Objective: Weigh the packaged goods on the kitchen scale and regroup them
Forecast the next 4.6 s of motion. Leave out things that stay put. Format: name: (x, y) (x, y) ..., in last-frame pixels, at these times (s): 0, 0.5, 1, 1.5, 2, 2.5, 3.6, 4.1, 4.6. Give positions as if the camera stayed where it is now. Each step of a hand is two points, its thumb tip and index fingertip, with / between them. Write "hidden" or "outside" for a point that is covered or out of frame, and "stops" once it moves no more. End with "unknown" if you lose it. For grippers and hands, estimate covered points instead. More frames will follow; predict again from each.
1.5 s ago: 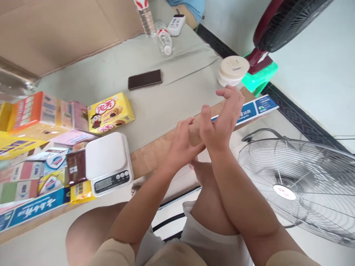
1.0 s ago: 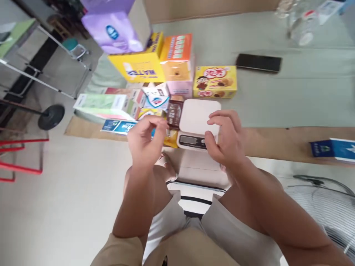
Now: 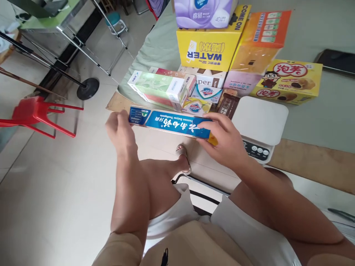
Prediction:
blue toothpaste box: (172, 123) (316, 124) (260, 116) (261, 116) (270, 114) outside outside outside outside
left hand: (126, 111)/(129, 120) (272, 160)/(272, 139) (234, 142)/(228, 133) (235, 138)/(227, 120) (249, 139)/(243, 115) outside outside outside outside
right hand: (200, 136)/(197, 128) outside (306, 106)/(307, 93) (328, 110)/(321, 98) (346, 110)/(344, 96) unknown

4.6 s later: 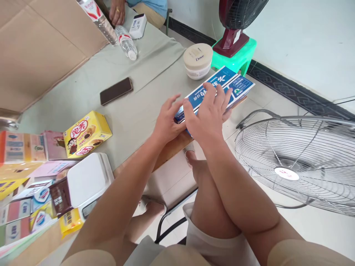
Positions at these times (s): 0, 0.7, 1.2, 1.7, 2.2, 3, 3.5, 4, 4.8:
blue toothpaste box: (204, 93) (186, 119) stops
dark brown snack packet: (60, 196) (60, 196) (66, 202) (46, 216) (84, 193) (111, 172) (118, 179) stops
yellow snack packet: (70, 221) (70, 221) (70, 221) (70, 221) (70, 221) (70, 221) (71, 223) (88, 212) (71, 204)
left hand: (192, 116)/(187, 101) (18, 255)/(44, 232) (68, 227)/(66, 212) (41, 248)/(41, 236) (67, 220)/(71, 209) (71, 222)/(71, 214) (55, 228)/(53, 224) (76, 229)/(80, 226) (52, 218)/(69, 214)
right hand: (187, 101)/(198, 85) (80, 202)/(77, 194) (72, 215)/(69, 208) (59, 226)/(48, 220) (87, 193)/(82, 183) (104, 181)/(105, 169) (103, 173)/(100, 167) (70, 219)/(66, 214) (86, 200)/(78, 196)

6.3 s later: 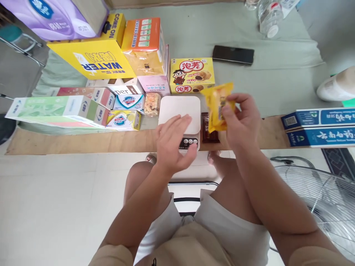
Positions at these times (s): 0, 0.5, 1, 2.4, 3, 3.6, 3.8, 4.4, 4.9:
yellow snack packet: (219, 106) (221, 98) (217, 102) (214, 103) stops
clear-wrapped pastry: (152, 103) (152, 103) (152, 103) (152, 109) (168, 100) (177, 114) (178, 114) (227, 112) (226, 126)
left hand: (193, 143)/(193, 120) (167, 128)/(164, 109) (163, 126)/(160, 107) (135, 126)/(136, 115) (138, 137)/(140, 127) (172, 126)/(170, 116) (176, 130)/(173, 116) (186, 145)/(189, 129) (180, 136)/(182, 127)
right hand: (223, 106)/(224, 102) (219, 102)/(225, 92) (221, 101)/(222, 89) (152, 119)/(150, 105) (166, 117)/(168, 96) (207, 112)/(206, 105) (192, 122)/(191, 110) (224, 118)/(231, 105) (228, 128)/(233, 122)

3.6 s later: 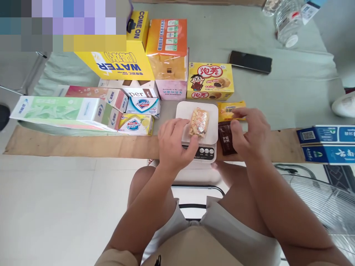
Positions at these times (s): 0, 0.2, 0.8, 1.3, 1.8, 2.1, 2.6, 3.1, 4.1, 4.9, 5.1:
clear-wrapped pastry: (199, 122) (199, 122) (254, 125) (245, 135) stops
yellow and white soap box: (135, 124) (135, 124) (135, 124) (135, 124) (135, 124) (135, 124) (139, 127) (151, 141) (201, 123) (261, 108) (261, 109)
left hand: (194, 135)/(191, 124) (197, 138)/(193, 123) (213, 159)/(217, 141) (208, 149)/(208, 138) (197, 146)/(198, 134) (174, 147)/(175, 135) (153, 140)/(147, 129) (141, 144)/(137, 134) (183, 145)/(184, 118) (175, 132)/(175, 116) (170, 132)/(172, 117)
right hand: (232, 122)/(228, 114) (213, 131)/(211, 118) (249, 130)/(257, 117) (246, 138)/(251, 131) (256, 136)/(260, 127) (236, 137)/(238, 130) (171, 139)/(166, 129) (153, 152)/(154, 138) (205, 138)/(206, 119) (256, 119)/(265, 109) (261, 118)/(263, 111)

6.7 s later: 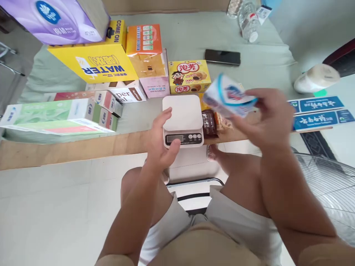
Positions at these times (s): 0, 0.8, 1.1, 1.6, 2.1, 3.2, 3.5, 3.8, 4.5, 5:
blue and white soap box: (230, 96) (244, 122) (242, 118) stops
yellow cream puff box: (189, 76) (189, 76) (189, 76) (191, 76) (208, 70) (174, 104) (231, 62) (283, 61) (283, 85) (282, 86)
left hand: (176, 141)/(170, 115) (178, 141)/(177, 128) (182, 110)/(180, 108) (195, 91)/(190, 69) (203, 104)/(204, 46) unknown
right hand: (227, 118)/(234, 100) (241, 139)/(247, 125) (224, 113)/(227, 96) (204, 86)/(207, 76) (223, 68)/(219, 58) (192, 104)/(188, 96) (303, 60)/(308, 36) (340, 82)/(353, 70) (329, 91)/(330, 84) unknown

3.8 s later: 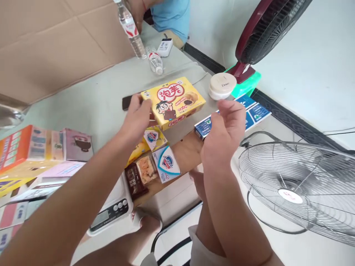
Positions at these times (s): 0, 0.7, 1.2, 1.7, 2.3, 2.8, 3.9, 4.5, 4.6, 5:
yellow cream puff box: (173, 101) (200, 107) stops
orange wrapped package: (28, 150) (28, 150) (28, 150) (28, 150) (22, 160) (82, 195) (87, 194) (163, 91) (169, 81) (188, 79)
left hand: (154, 102)/(149, 100) (188, 112)/(181, 101) (69, 183)/(72, 183) outside/(19, 198) outside/(21, 202) (29, 213)/(50, 206) (61, 197)/(66, 189) (156, 77)/(157, 83) (159, 72)/(164, 77) (187, 67)/(182, 73)
right hand: (212, 117)/(216, 102) (230, 107)/(232, 97) unknown

